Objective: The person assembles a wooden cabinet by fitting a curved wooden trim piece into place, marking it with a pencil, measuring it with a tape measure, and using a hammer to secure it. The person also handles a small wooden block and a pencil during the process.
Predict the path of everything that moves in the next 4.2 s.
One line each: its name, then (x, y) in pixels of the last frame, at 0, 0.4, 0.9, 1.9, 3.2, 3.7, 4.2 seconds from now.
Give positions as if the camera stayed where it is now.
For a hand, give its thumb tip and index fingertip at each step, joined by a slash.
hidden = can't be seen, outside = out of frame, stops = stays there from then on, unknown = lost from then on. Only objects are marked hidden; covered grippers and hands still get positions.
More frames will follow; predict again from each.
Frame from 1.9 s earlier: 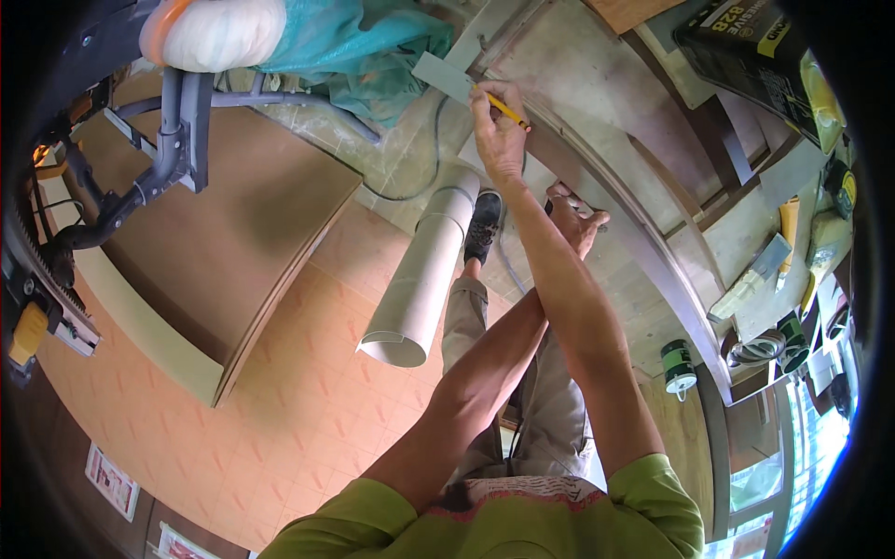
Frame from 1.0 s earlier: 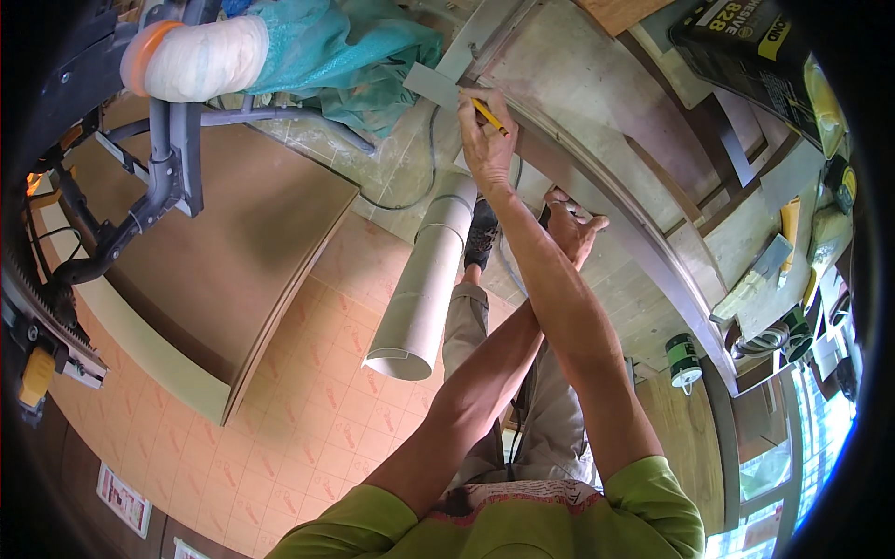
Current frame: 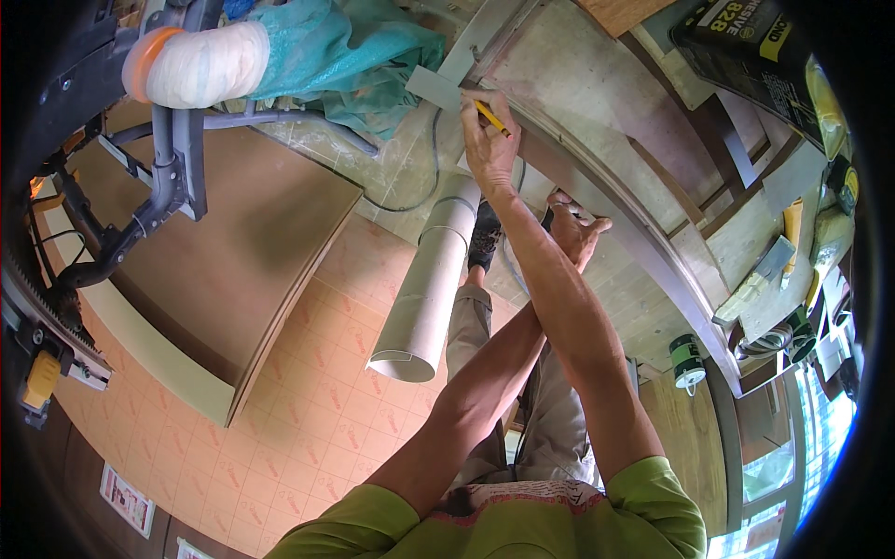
yellow pencil: (491, 117) (490, 118) (490, 118) (490, 119) (530, 124) (532, 117) (494, 156)
thin wood laminate trim strip: (527, 145) (526, 146) (525, 146) (526, 147) (511, 129) (516, 125) (473, 175)
left hand: (606, 222)/(575, 202) (607, 222)/(575, 202) (606, 221)/(572, 199) (604, 222)/(572, 200) (604, 220)/(580, 207) (604, 221)/(583, 201) (536, 242)/(520, 219)
right hand: (467, 104)/(471, 99) (466, 103)/(468, 97) (467, 103)/(467, 98) (465, 106)/(467, 99) (524, 141)/(539, 124) (528, 137)/(544, 117) (492, 177)/(510, 172)

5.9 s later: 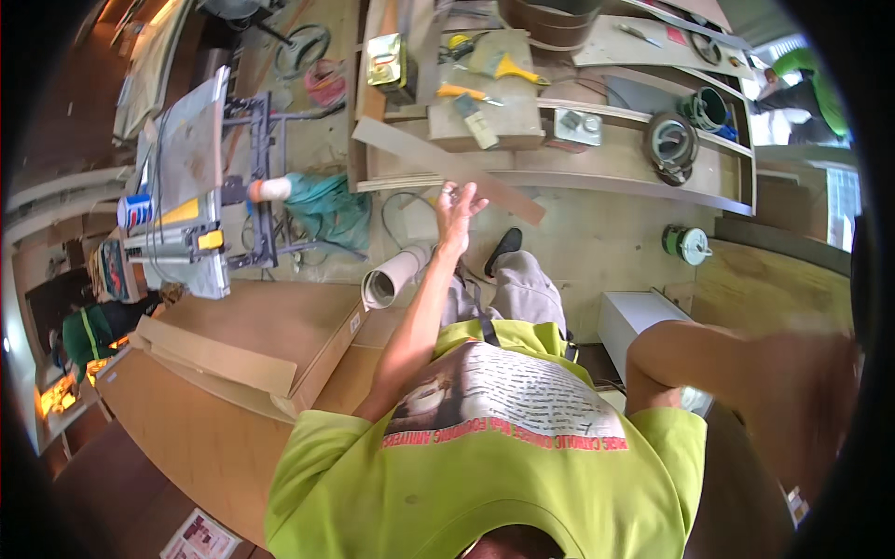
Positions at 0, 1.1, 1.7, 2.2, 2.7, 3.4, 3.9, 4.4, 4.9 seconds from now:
thin wood laminate trim strip: (450, 166) (463, 116) (459, 140) (508, 132) (500, 101) stops
yellow and black tape measure: (459, 45) (459, 45) (457, 54) (574, 83) (554, 161) (535, 163) (529, 158) (582, 167) (618, 146)
left hand: (471, 185)/(461, 184) (479, 129)/(477, 130) (463, 147)/(461, 148) (486, 145)/(484, 142) (489, 106)/(486, 98) (529, 169)/(521, 168) (520, 161)/(512, 161) (428, 108)/(427, 111) (475, 110)/(471, 125)

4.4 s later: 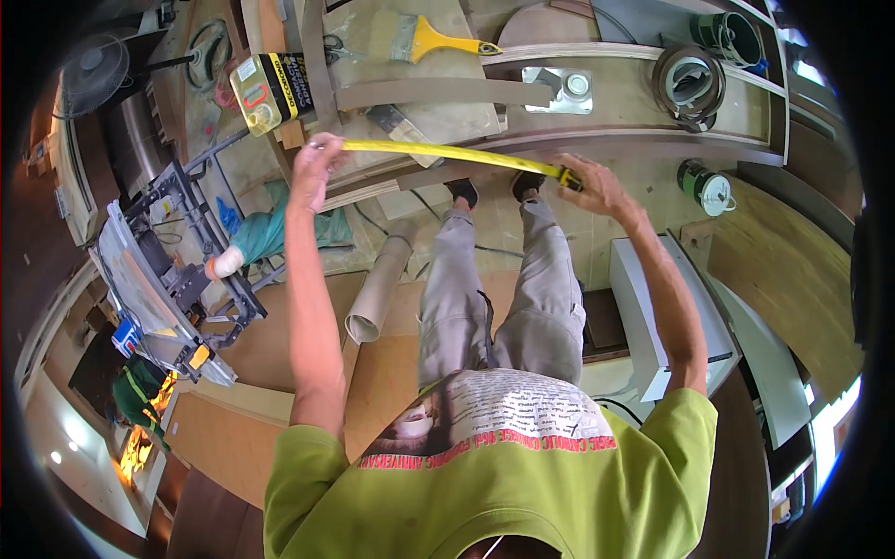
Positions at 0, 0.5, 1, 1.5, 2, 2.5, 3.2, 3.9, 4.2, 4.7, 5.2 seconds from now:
thin wood laminate trim strip: (447, 91) (447, 91) (449, 96) (448, 96) (445, 97) (450, 91) (447, 86) (437, 86) (434, 88) (418, 110) (416, 115)
yellow and black tape measure: (571, 179) (626, 141) (603, 130) (588, 112) (592, 116) (594, 119) (591, 124) (586, 124) (581, 124) (551, 121) (548, 121)
left hand: (337, 141)/(339, 139) (408, 104)/(413, 116) (419, 90)/(413, 108) (419, 93)/(416, 99) (413, 102)/(410, 105) (404, 98)/(400, 102) (399, 97)/(396, 100) (392, 102)/(389, 105) (390, 107)/(386, 109) (380, 130)/(379, 132) (385, 134)/(383, 134)
right hand: (561, 191)/(559, 162) (617, 152)/(617, 137) (596, 139)/(593, 122) (582, 124)/(580, 107) (585, 126)/(583, 109) (584, 130)/(583, 110) (581, 134)/(579, 114) (575, 131)/(575, 111) (571, 130)/(570, 110) (545, 129)/(543, 110) (545, 131)/(542, 110)

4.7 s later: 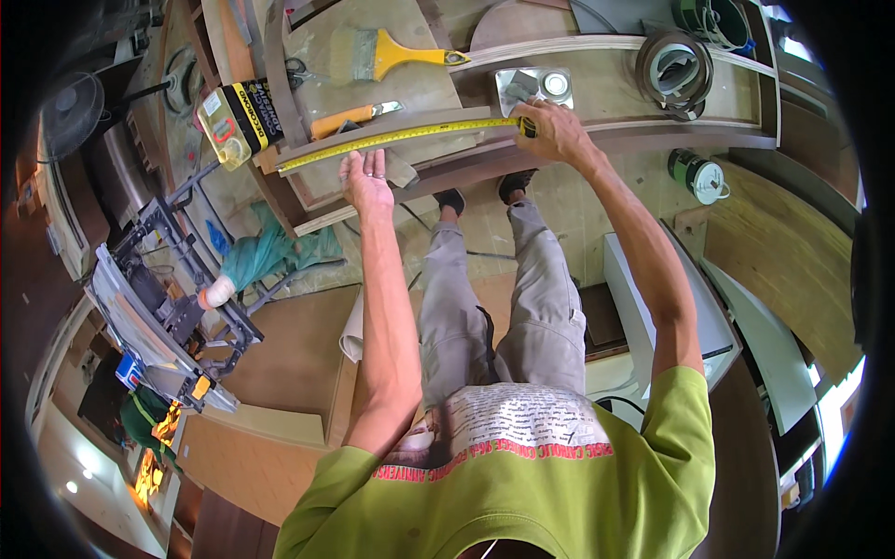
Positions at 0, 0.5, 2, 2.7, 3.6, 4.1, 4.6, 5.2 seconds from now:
left hand: (351, 151)/(351, 153) (358, 154)/(356, 154) (387, 153)/(365, 143) (387, 154)/(365, 144) (387, 150)/(366, 139) (389, 145)/(367, 132) (416, 134)/(407, 117) (431, 127)/(426, 116)

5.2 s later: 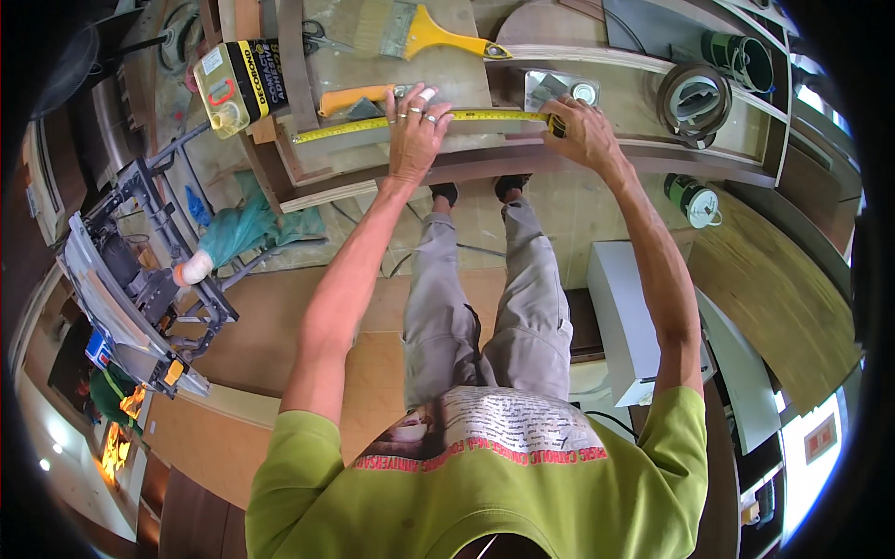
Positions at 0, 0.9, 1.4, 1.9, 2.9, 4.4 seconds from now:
yellow and black tape measure: (555, 124) (529, 122) (531, 128) (530, 131) (540, 130) (540, 130)
right hand: (550, 134)/(547, 111) (516, 133)/(518, 86) (520, 145)/(520, 93) (519, 142)/(525, 98) (708, 434)/(728, 424) (505, 141)/(503, 132)

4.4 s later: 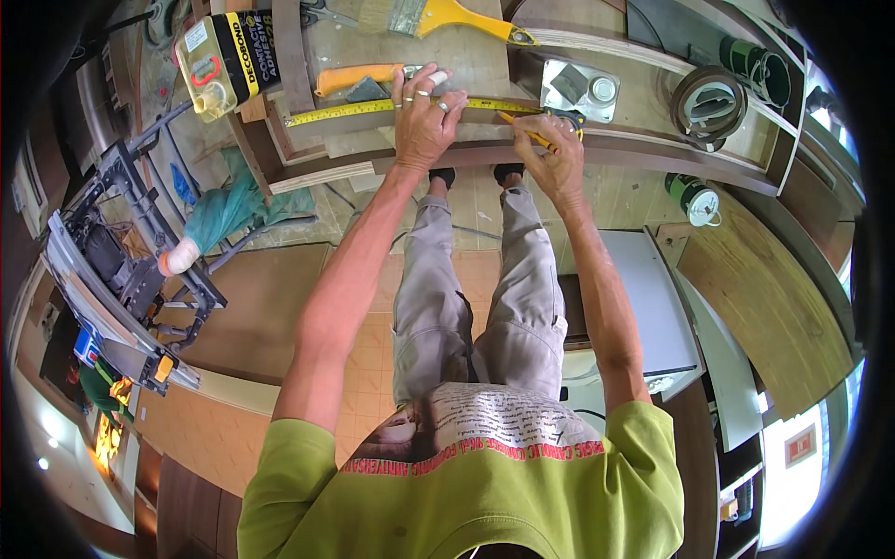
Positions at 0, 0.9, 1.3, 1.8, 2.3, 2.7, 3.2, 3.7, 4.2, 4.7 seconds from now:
yellow pencil: (526, 130) (527, 130) (528, 130) (583, 121) (584, 108) (592, 116) (591, 126) (592, 123) (643, 125) outside
yellow and black tape measure: (565, 127) (565, 127) (565, 127) (556, 130) (558, 125) (566, 127) (574, 130) (577, 125) (624, 123) outside
right hand: (520, 133)/(519, 124) (521, 131)/(520, 123) (521, 131)/(520, 122) (536, 135)/(572, 111) (541, 132)/(569, 101) (548, 133)/(583, 101) (558, 133)/(593, 106) (560, 129)/(594, 104) (607, 122)/(647, 103) outside

